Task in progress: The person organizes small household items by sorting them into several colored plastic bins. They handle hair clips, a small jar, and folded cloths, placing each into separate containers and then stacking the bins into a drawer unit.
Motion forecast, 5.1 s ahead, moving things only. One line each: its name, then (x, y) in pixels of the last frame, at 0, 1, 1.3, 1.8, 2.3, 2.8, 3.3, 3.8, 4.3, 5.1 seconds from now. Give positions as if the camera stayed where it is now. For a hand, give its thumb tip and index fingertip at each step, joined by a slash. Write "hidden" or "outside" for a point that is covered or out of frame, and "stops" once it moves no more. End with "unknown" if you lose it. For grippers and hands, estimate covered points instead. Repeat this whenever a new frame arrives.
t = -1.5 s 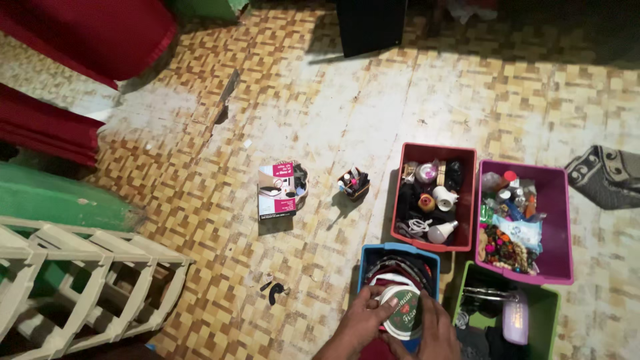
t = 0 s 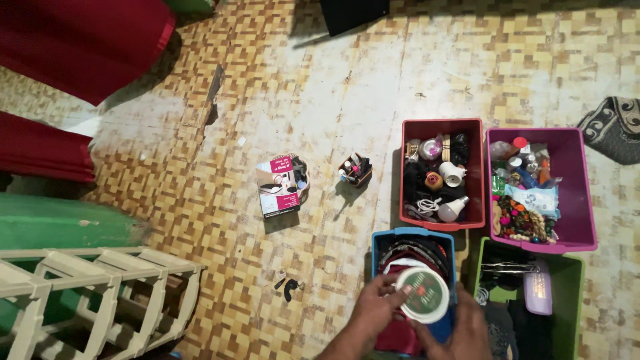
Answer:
round white jar with green lid: (423, 294) (411, 286) (448, 303) (474, 331) (510, 347) outside (549, 342) (555, 317) (550, 346) (556, 326)
left hand: (407, 288)/(402, 280) (398, 281)/(395, 273) (433, 295)/(431, 285) (460, 324)/(449, 307) (495, 341)/(478, 320) (514, 352)/(500, 336) (520, 345)/(514, 334) (522, 331)/(517, 320) (524, 343)/(521, 330) (516, 347)/(515, 332)
right hand: (415, 326)/(460, 284) (440, 302)/(448, 293) (459, 311)/(461, 303) (459, 341)/(487, 324) (486, 359)/(539, 329) outside/(568, 355) (530, 356)/(572, 332) (535, 334)/(572, 306) outside/(566, 329) (536, 341)/(548, 318)

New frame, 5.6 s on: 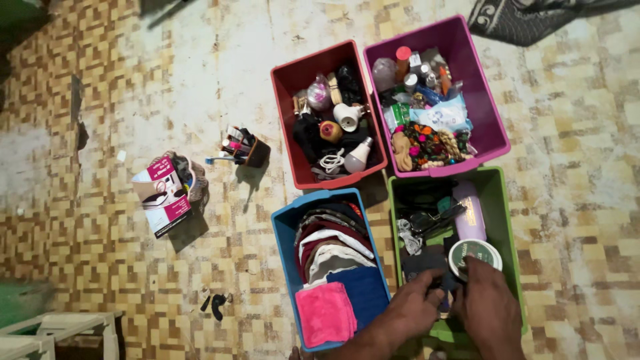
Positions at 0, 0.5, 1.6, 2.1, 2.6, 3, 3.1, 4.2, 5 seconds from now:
round white jar with green lid: (474, 259) (462, 268) hidden hidden hidden hidden hidden hidden hidden
curved black hair clip: (217, 304) (217, 304) (217, 304) (225, 308) (229, 315) (224, 322) (224, 321) (238, 325) (238, 325)
small metal ring: hidden hidden hidden hidden (211, 319) (211, 319) (211, 319) (210, 301) (195, 281)
left hand: (441, 292)/(440, 273) (374, 284)/(376, 265) (216, 323)/(212, 319) (226, 316)/(221, 315) (227, 324)/(221, 327) (220, 330)/(215, 334) (220, 332)/(214, 336) (221, 303)/(217, 298) (193, 275)/(196, 275)
right hand: (459, 286)/(469, 255) (380, 283)/(391, 254) (226, 323)/(221, 306) (231, 312)/(230, 302) (241, 312)/(245, 305) (235, 305)/(236, 303) (236, 304)/(235, 303) (241, 290)/(235, 283) (235, 267)/(238, 264)

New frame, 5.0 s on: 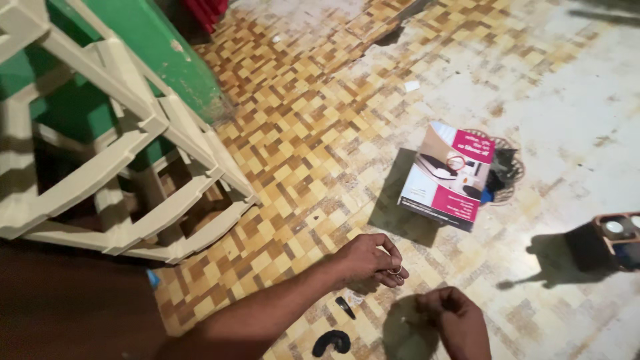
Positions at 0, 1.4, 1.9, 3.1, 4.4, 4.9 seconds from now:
small yellowish clip: hidden hidden hidden (440, 255) (477, 210) hidden
left hand: (398, 258)/(396, 260) (389, 259)/(387, 254) (410, 321)/(419, 303) (432, 251)/(440, 247) (456, 209)/(457, 195) (372, 212)/(372, 206)
right hand: (425, 301)/(425, 299) (430, 279)/(427, 269) (428, 295)/(428, 283) (479, 284)/(476, 274) (482, 217)/(481, 211) (448, 213)/(452, 201)

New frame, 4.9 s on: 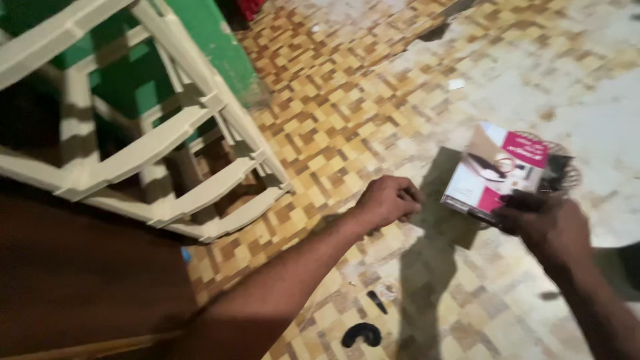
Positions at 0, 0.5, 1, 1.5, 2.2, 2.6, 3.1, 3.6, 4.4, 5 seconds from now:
curved black hair clip: (361, 332) (361, 332) (361, 332) (354, 337) (482, 297) (473, 302) (495, 308) (514, 290) (604, 204) (571, 257)
black snap hair clip: (377, 301) (377, 301) (397, 284) (423, 287) (423, 287) (430, 288) (456, 273) (494, 276) (550, 215) hidden
left hand: (417, 208)/(417, 202) (351, 282)/(352, 272) (358, 281)/(357, 280) (376, 280)/(374, 275) (424, 272)/(418, 269) (418, 287)/(421, 283) (450, 273)/(445, 276) (488, 277)/(484, 276) (482, 243)/(495, 242) (493, 243)/(508, 237)
right hand: (500, 217)/(503, 205) (389, 284)/(393, 269) (390, 291)/(394, 281) (365, 343)/(355, 319) (473, 306)/(470, 291) (486, 292)/(464, 292) (501, 294)/(483, 286) (502, 281)/(494, 281) (568, 205)/(573, 201) (568, 244)/(545, 239)

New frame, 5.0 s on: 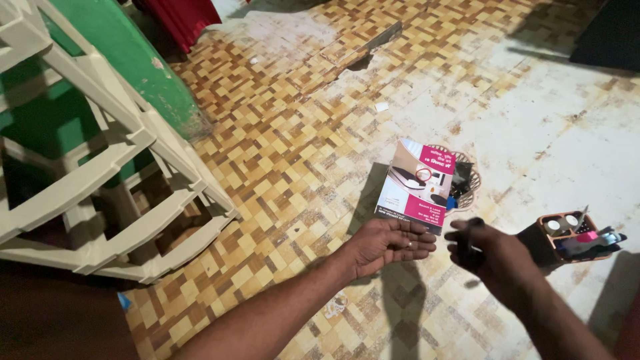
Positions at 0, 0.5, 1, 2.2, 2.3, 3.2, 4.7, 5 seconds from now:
curved black hair clip: (470, 241) (434, 248) (471, 209) (462, 179) (458, 164) stops
left hand: (412, 239)/(423, 232) (424, 237)/(433, 235) (415, 236)/(424, 228) (417, 212)/(416, 210) (415, 210)/(414, 210) (460, 219)/(462, 187) (471, 234)/(459, 205) (533, 187)/(500, 165)
right hand: (468, 230)/(452, 230) (423, 259)/(428, 243) (456, 212)/(463, 210) (464, 180)/(472, 194) (466, 192)/(469, 197) (517, 196)/(472, 182) (472, 217)/(482, 191) (557, 194)/(576, 170)

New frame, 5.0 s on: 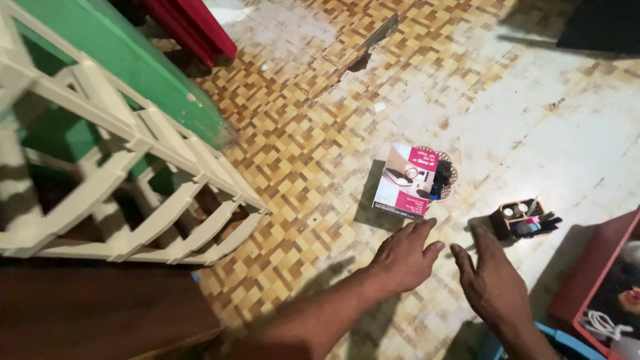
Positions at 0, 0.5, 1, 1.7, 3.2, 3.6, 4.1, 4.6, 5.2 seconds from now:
blue plastic bin of folded cloths: (545, 345) (545, 345) (545, 345) (545, 345) (545, 345) (545, 345) outside outside outside
left hand: (440, 244)/(430, 221) (580, 357)/(547, 286) outside unknown
right hand: (455, 246)/(476, 225) (576, 356)/(607, 310) outside outside outside outside outside outside outside

